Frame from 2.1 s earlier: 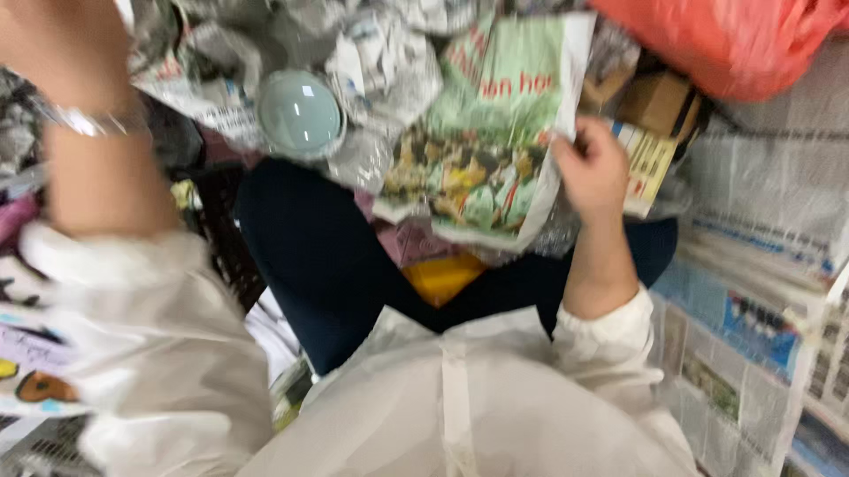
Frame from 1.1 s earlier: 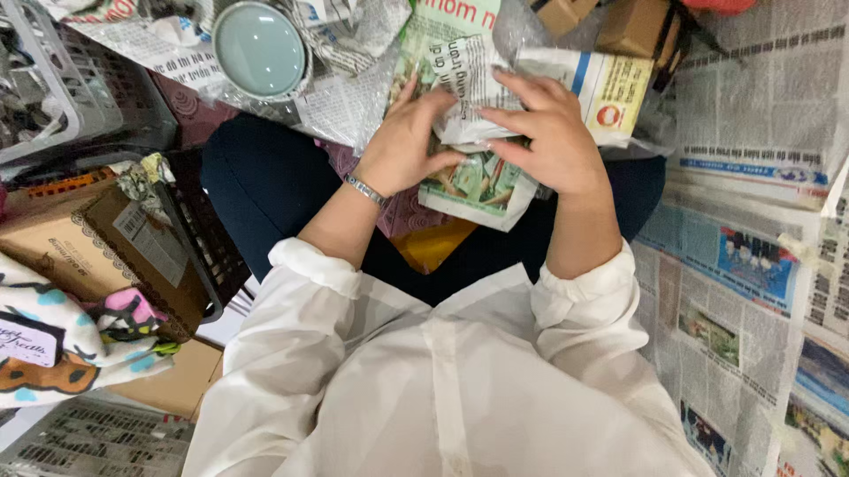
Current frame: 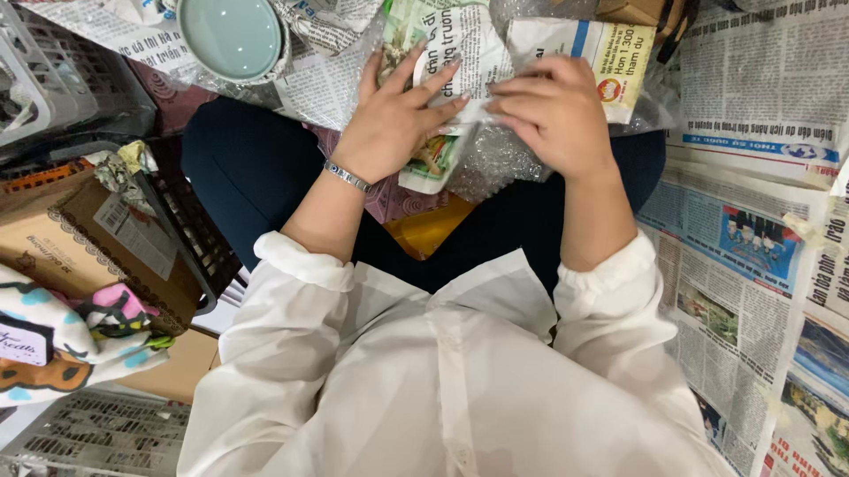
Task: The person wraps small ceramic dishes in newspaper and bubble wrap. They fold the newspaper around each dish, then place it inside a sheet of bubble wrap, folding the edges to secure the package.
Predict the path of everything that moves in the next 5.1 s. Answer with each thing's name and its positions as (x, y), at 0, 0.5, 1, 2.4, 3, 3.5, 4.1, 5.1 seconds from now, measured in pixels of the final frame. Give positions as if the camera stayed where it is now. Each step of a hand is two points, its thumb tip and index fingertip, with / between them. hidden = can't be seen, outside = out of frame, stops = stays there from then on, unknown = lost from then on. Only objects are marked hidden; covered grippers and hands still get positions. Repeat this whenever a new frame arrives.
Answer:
newspaper sheet with green photo: (451, 77) (453, 81) (443, 80) (449, 81) (450, 81) (450, 95) (455, 97) (470, 88)
left hand: (444, 126)/(465, 101) (414, 114)/(421, 95) (481, 146)/(469, 83) (479, 145)/(481, 80) (479, 153)/(479, 85) (399, 159)/(430, 121) (416, 160)/(446, 135) (461, 79)/(458, 62)
right hand: (495, 121)/(492, 104) (478, 92)/(487, 66) (516, 87)/(559, 44) (532, 74)/(539, 67) (496, 75)/(508, 84) (494, 74)/(509, 85) (488, 74)/(507, 85) (483, 98)/(495, 76)

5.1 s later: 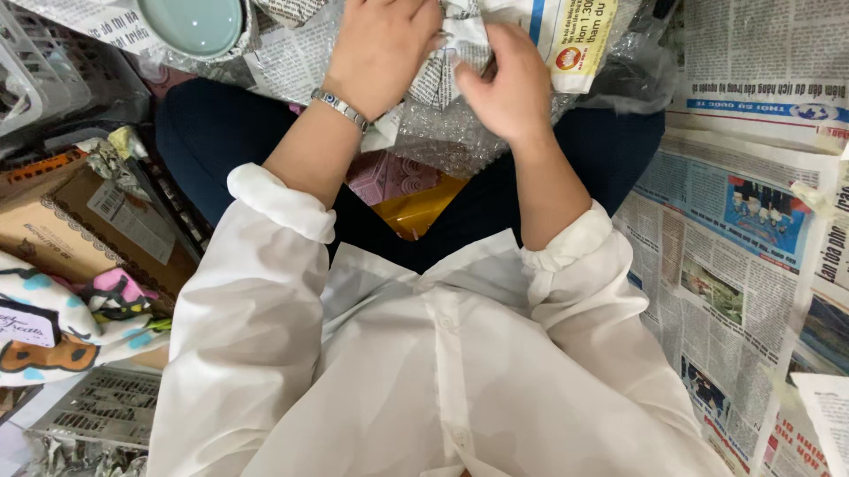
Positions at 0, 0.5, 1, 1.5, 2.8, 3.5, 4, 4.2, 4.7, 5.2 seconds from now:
newspaper sheet with green photo: (444, 53) (426, 49) (440, 45) (447, 47) (422, 82) (441, 82) (440, 65) (439, 61) (431, 63) (436, 117)
left hand: (433, 43)/(429, 24) (395, 139)/(399, 79) (404, 85)/(417, 80) (437, 52)/outside (407, 108)/(411, 82) (382, 107)/(422, 88) (414, 97)/(360, 33) (414, 86)/(396, 40) (392, 85)/(387, 47) (422, 115)/(425, 85)
right hand: (459, 63)/(472, 38) (441, 67)/(484, 28) (440, 65)/(483, 36) (454, 72)/(476, 13) (455, 80)/(463, 72) (466, 84)/(462, 57) (452, 75)/(460, 42) (449, 77)/(459, 45) (432, 119)/(447, 84) (433, 108)/(431, 72)

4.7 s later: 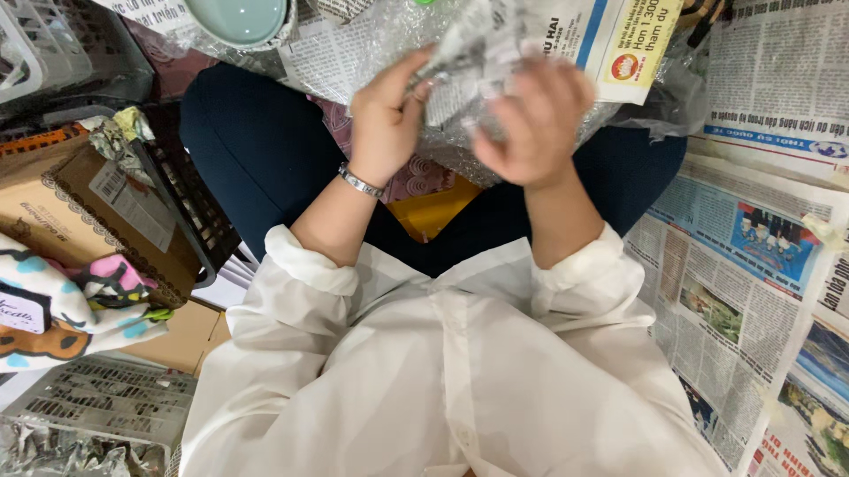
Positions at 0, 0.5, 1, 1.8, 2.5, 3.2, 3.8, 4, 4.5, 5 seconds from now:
newspaper sheet with green photo: (471, 64) (470, 118) (470, 116) (494, 141) (489, 145) (467, 101) (455, 98) (451, 67) outside outside
left hand: (428, 82)/(430, 44) (454, 114)/(462, 85) (456, 107)/(414, 34) (479, 166)/(486, 129) (478, 168)/(473, 141) (453, 86)/(464, 52) (441, 75)/(432, 68) (411, 63)/(402, 24) (348, 33)/(371, 22) (364, 34)/(385, 23)
right hand: (469, 118)/(493, 85) (467, 108)/(471, 73) (473, 94)/(471, 71) (489, 95)/(474, 79) (491, 91)/(474, 102) (497, 71)/(506, 63) (455, 106)/(481, 73) (455, 71)/(489, 28) outside outside

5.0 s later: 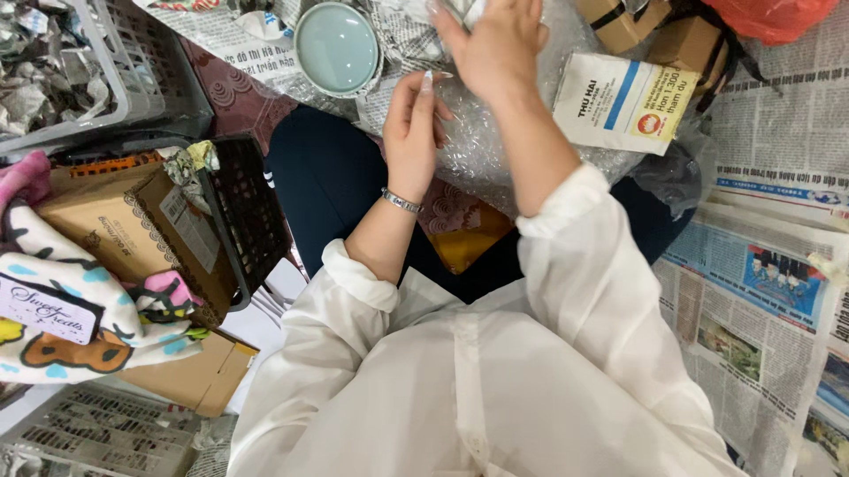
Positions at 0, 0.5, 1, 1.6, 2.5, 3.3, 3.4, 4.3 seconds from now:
newspaper sheet with green photo: (424, 20) (461, 38) stops
pale blue ceramic dish: (336, 48) (336, 48) (336, 48) (336, 48) (336, 48) (340, 52) (335, 51) (526, 116)
newspaper sheet with blue stripe and yellow panel: (621, 102) (621, 98) (537, 108) (536, 120) (505, 145) (527, 114) (527, 114) (526, 156)
left hand: (426, 87)/(442, 79) (476, 109)/(488, 103) (510, 155)/(501, 101) (481, 121)/(483, 122) (439, 95)/(452, 103) (311, 54)/(246, 31) (306, 56)/(244, 31) (503, 112)/(512, 78)
right hand: (438, 16)/outside (608, 135)/(616, 83) (554, 100)/(560, 91) (579, 99)/(566, 102) (562, 181)/(533, 172) (578, 84)/(579, 75) (576, 86)/(576, 77) (569, 84)/(574, 80)

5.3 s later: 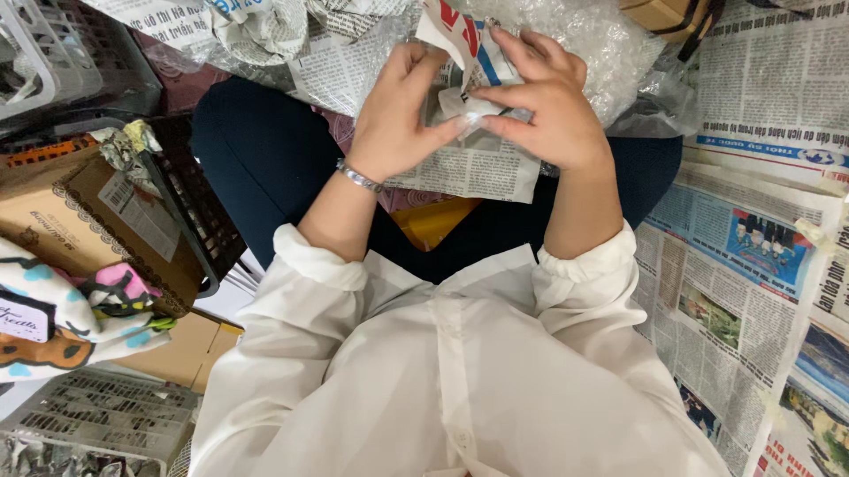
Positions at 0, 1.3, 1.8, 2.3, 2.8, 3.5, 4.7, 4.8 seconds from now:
newspaper sheet with blue stripe and yellow panel: (467, 119) (473, 143) (493, 154) (466, 122) (475, 123) (475, 104) (481, 105) (465, 99)
left hand: (469, 123)/(443, 53) (426, 102)/(392, 66) (470, 172)/(482, 126) (459, 192)/(487, 125) (442, 181)/(483, 139) (448, 143)/(453, 125) (464, 131)/(472, 102) (474, 167)/(478, 129)
right hand: (485, 133)/(478, 96) (503, 104)/(524, 82) (521, 110)/(530, 93) (509, 91)/(520, 61) (557, 112)/(535, 83) (543, 120)/(524, 104) (508, 149)/(483, 122) (506, 146)/(485, 123)

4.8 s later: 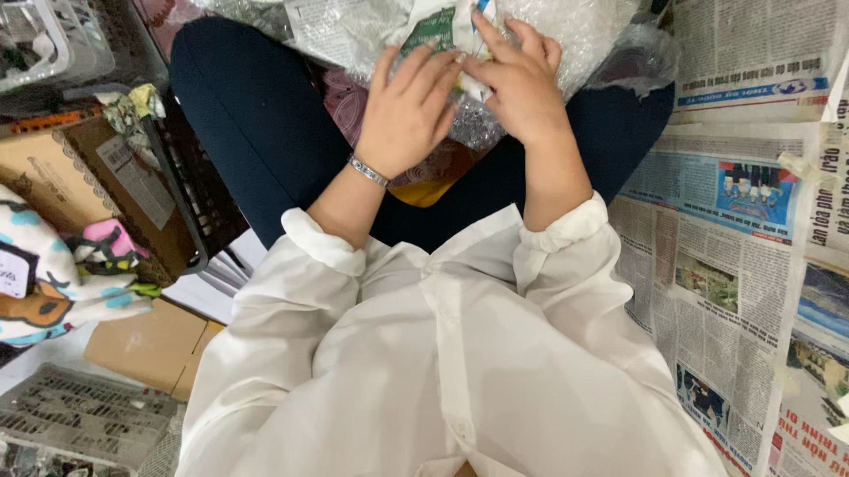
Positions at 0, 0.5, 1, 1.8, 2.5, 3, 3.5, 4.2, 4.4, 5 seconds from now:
newspaper sheet with blue stripe and yellow panel: (444, 37) (442, 44) (440, 42) (439, 45) (446, 49) (437, 52) (438, 56) (450, 55) (476, 47) (440, 77)
left hand: (454, 104)/(455, 57) (451, 101)/(453, 55) (447, 98)/(451, 54) (456, 87)/(454, 63) (444, 109)/(459, 90) (454, 103)/(456, 74) (448, 115)/(453, 69) (442, 112)/(453, 84) (429, 98)/(403, 67) (423, 90)/(413, 54)
right hand: (486, 95)/(465, 67) (484, 89)/(465, 63) (479, 91)/(462, 59) (462, 77)/(465, 66) (472, 64)/(486, 26) (472, 57)/(496, 30) (469, 61)/(493, 64) (473, 62)/(480, 45) (491, 55)/(495, 38) (454, 93)/(452, 73)

